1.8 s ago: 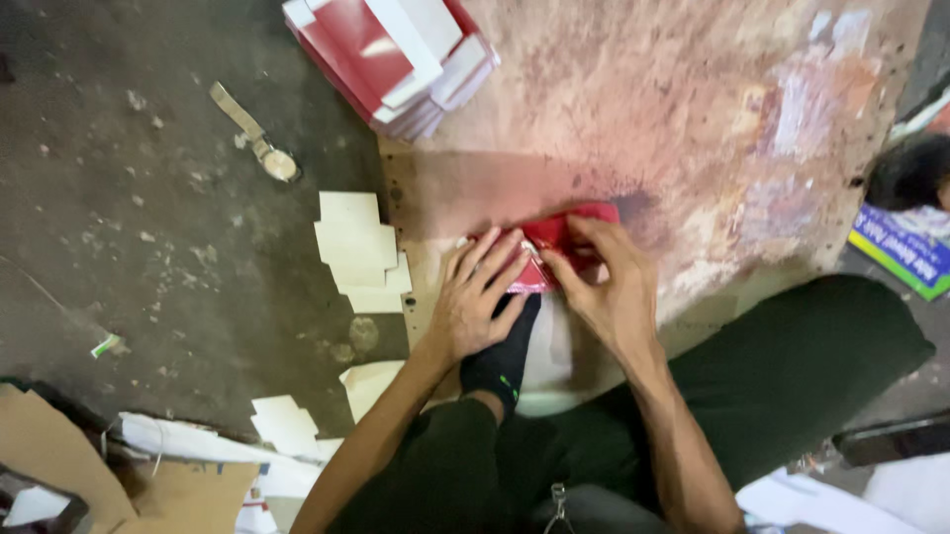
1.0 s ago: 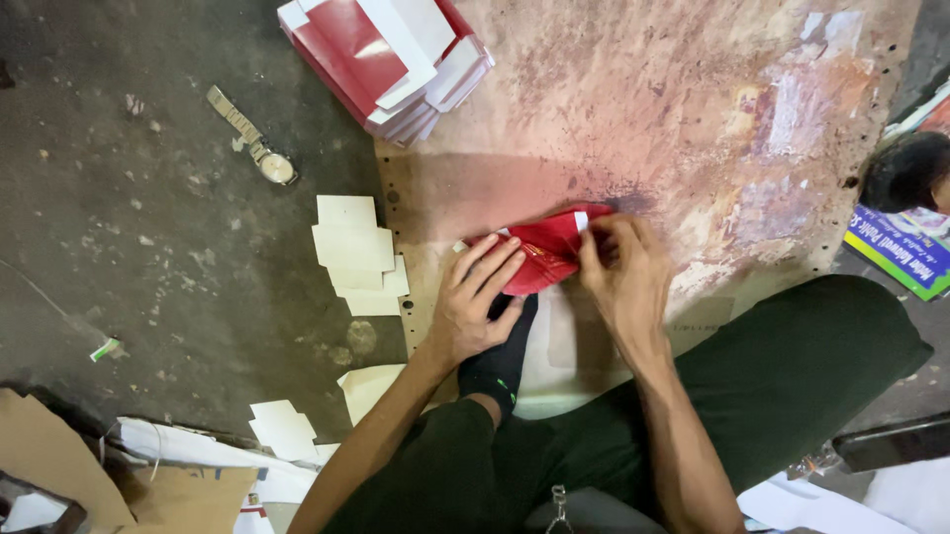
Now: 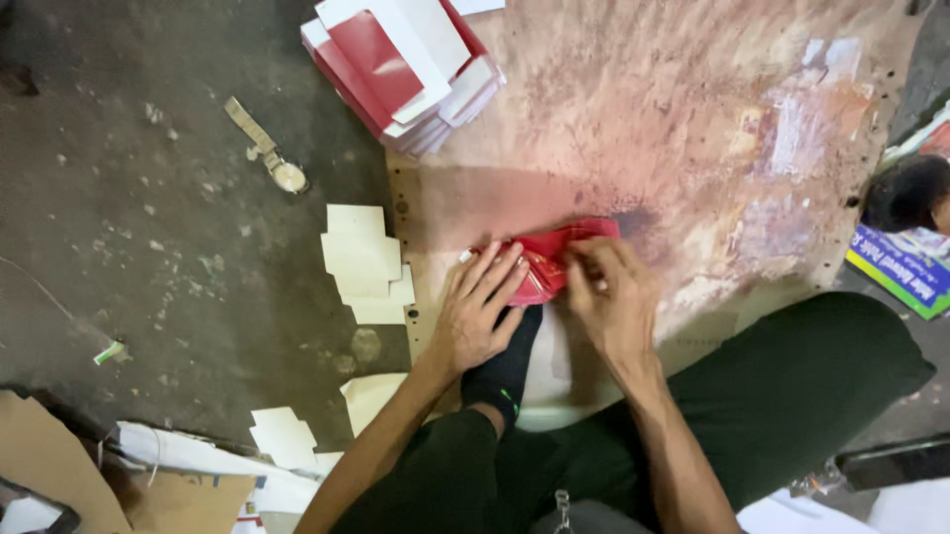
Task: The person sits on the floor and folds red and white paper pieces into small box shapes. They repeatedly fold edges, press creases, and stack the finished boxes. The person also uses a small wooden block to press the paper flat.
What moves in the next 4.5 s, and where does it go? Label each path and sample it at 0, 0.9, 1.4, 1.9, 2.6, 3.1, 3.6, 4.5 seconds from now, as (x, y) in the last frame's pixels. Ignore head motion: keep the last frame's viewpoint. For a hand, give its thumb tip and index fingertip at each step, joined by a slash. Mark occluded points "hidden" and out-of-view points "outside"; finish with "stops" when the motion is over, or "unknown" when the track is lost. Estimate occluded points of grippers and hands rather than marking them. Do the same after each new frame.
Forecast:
stack of red paper box blanks with white tabs: (551, 258) (550, 256) (545, 256) (547, 256) (548, 254) (553, 249) (549, 242) (539, 242)
left hand: (520, 299)/(523, 254) (518, 299)/(519, 253) (513, 298)/(512, 252) (515, 298)/(513, 251) (514, 294)/(510, 245) (516, 292)/(507, 246) (512, 291)/(504, 246) (511, 289)/(499, 242)
right hand: (573, 246)/(577, 228) (576, 239)/(579, 227) (567, 240)/(569, 225) (557, 238)/(561, 219) (562, 233)/(564, 217) (551, 244)/(552, 224) (541, 241)/(544, 216) (547, 226)/(551, 214)

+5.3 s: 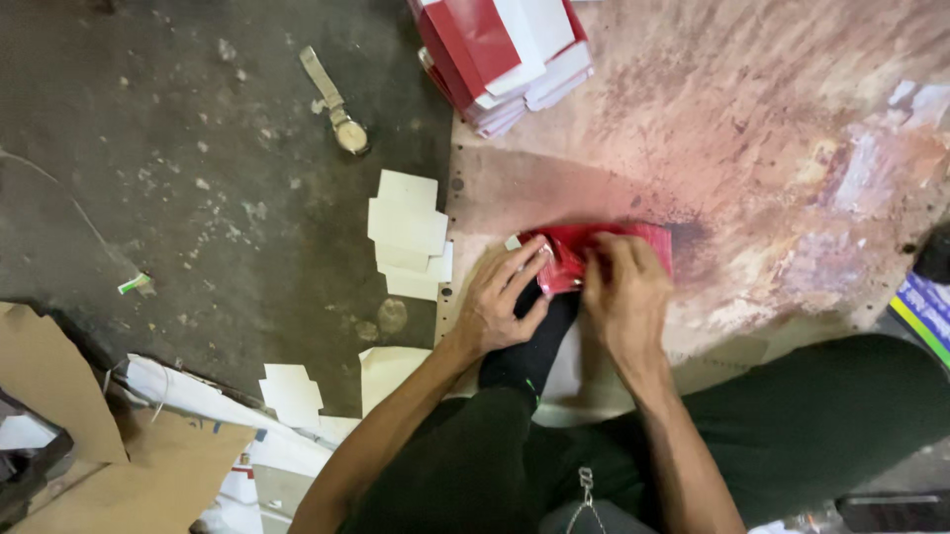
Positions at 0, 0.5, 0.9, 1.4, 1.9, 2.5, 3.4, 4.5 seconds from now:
stack of red paper box blanks with white tabs: (591, 252) (589, 256) (590, 247) (595, 246) (608, 238) (606, 255) (610, 293) (591, 258)
left hand: (542, 295)/(544, 251) (539, 293)/(539, 251) (540, 290)/(539, 252) (541, 288)/(540, 252) (539, 249)/(537, 214) (595, 260)/(578, 214) (592, 292)/(611, 252) (592, 281)/(600, 273)
right hand: (590, 247)/(594, 229) (588, 248)/(592, 232) (578, 249)/(592, 231) (572, 251)/(589, 231) (553, 269)/(588, 227) (616, 263)/(658, 240) (610, 307)/(655, 265) (647, 259)/(635, 253)

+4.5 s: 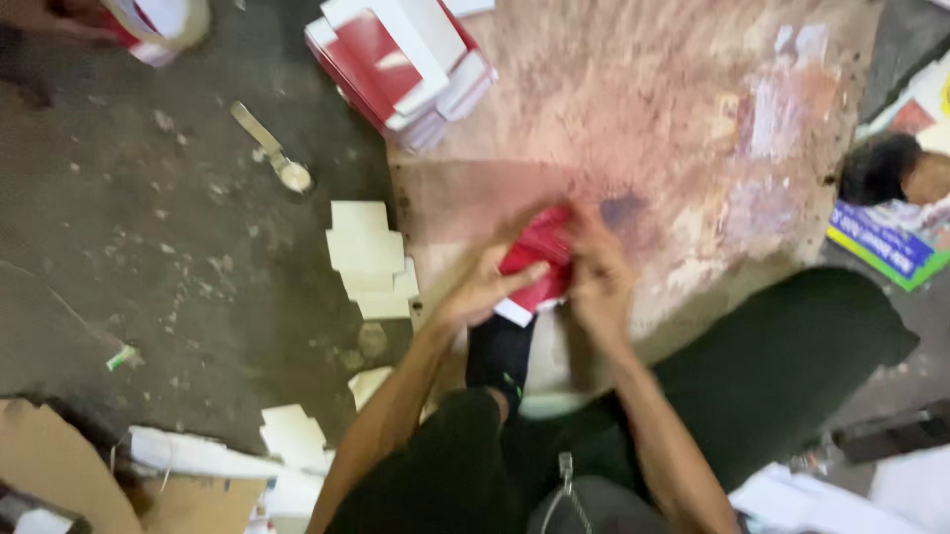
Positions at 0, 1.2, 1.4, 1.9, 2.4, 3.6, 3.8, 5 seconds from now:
stack of red paper box blanks with white tabs: (536, 263) (537, 265) (543, 256) (535, 268) (586, 301) (521, 275) (526, 291) outside
left hand: (542, 284)/(550, 276) (541, 305)/(520, 252) (514, 274)/(520, 257) (514, 270)/(517, 255) (569, 318)/(567, 284) (529, 279)/(538, 276) (527, 281)/(533, 274) outside
right hand: (582, 253)/(571, 251) (581, 340)/(612, 258) (526, 334)/(543, 266) (543, 303)/(584, 233) (670, 260)/(604, 274) (552, 265)/(555, 229) (569, 268)/(592, 222) (685, 249)/(711, 224)

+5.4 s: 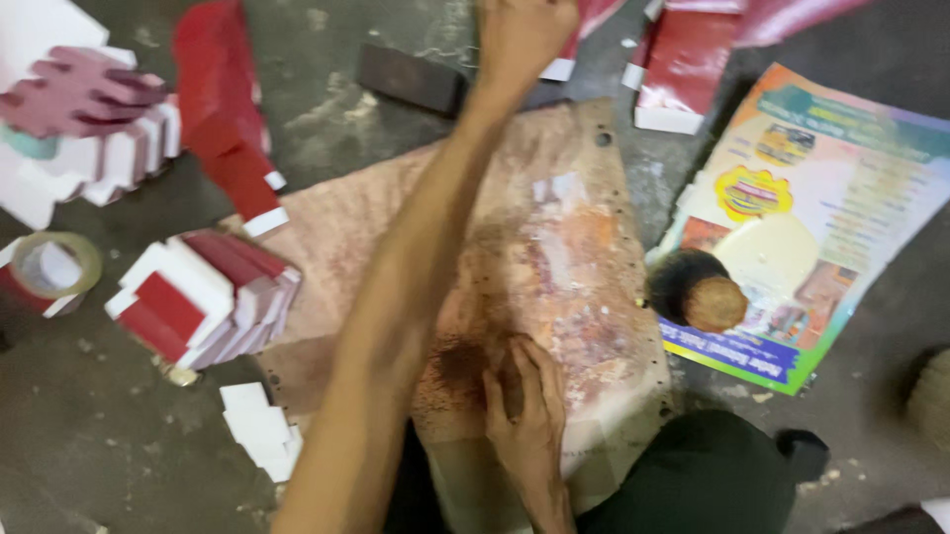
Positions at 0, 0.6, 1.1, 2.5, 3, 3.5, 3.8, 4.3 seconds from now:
stack of red paper box blanks with white tabs: (572, 33) (305, 229) (305, 229) (305, 229) hidden hidden hidden hidden
stack of red paper box blanks with white tabs: (686, 62) (686, 62) (686, 62) (471, 395) (445, 392) (434, 408) stops
left hand: outside (129, 370)/(71, 370) (173, 343)/(143, 320) (386, 493)/(370, 439) (380, 451)/(384, 417) (390, 433)/(396, 400) (404, 441)/(412, 414) (399, 433)/(410, 405)
right hand: (490, 377)/(516, 339) (276, 381)/(278, 345) (315, 287)/(266, 258) (452, 454)/(460, 398) (420, 443)/(417, 379) (395, 441)/(396, 399) (418, 421)/(423, 387) (426, 408)/(426, 369)

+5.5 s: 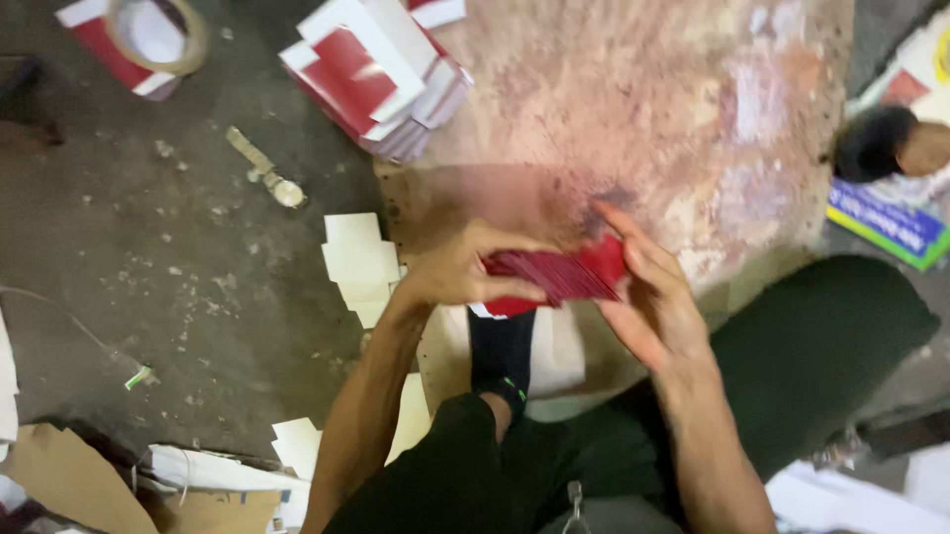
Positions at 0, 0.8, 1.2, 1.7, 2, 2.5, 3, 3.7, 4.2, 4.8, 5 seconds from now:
stack of red paper box blanks with white tabs: (552, 276) (538, 274) (538, 261) (532, 248) (527, 239) (522, 248) (540, 255) (520, 254) (523, 254) (536, 245) (533, 267)
left hand: (536, 306)/(560, 262) (539, 287)/(557, 242) (531, 284)/(552, 242) (527, 266)/(544, 217) (519, 268)/(525, 203) (549, 279)/(508, 204) (516, 247)/(521, 229) (508, 233)/(491, 240) (498, 236)/(500, 229) (524, 265)/(516, 234) (527, 267)/(533, 246)
right hand: (630, 250)/(607, 210) (608, 276)/(624, 236) (605, 282)/(603, 265) (594, 271)/(656, 219) (481, 323)/(538, 236) (569, 261)/(584, 198) (537, 280)/(589, 205) (536, 281)/(535, 230) (532, 284)/(559, 217) (555, 251)/(593, 196) (556, 261)/(568, 222)

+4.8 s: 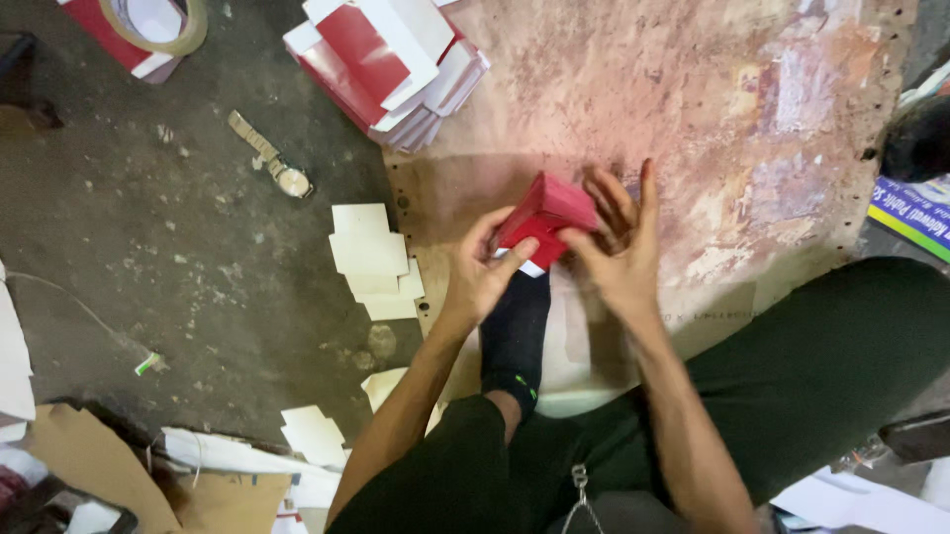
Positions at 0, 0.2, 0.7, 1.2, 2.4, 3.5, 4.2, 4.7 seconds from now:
stack of red paper box blanks with white tabs: (545, 223) (541, 246) (545, 253) (527, 258) (538, 261) (553, 208) (528, 210) (539, 236)
left hand: (531, 244)/(523, 210) (535, 245)/(542, 221) (532, 240)/(544, 237) (538, 256)/(545, 241) (554, 276)/(558, 246) (546, 244)/(561, 173) (559, 265)/(524, 206) (529, 236)/(534, 210)
right hand: (565, 229)/(609, 168) (566, 240)/(580, 199) (563, 231)/(579, 191) (571, 235)/(552, 208) (587, 237)/(571, 221) (495, 306)/(558, 214) (591, 275)/(590, 185) (558, 265)/(603, 186)

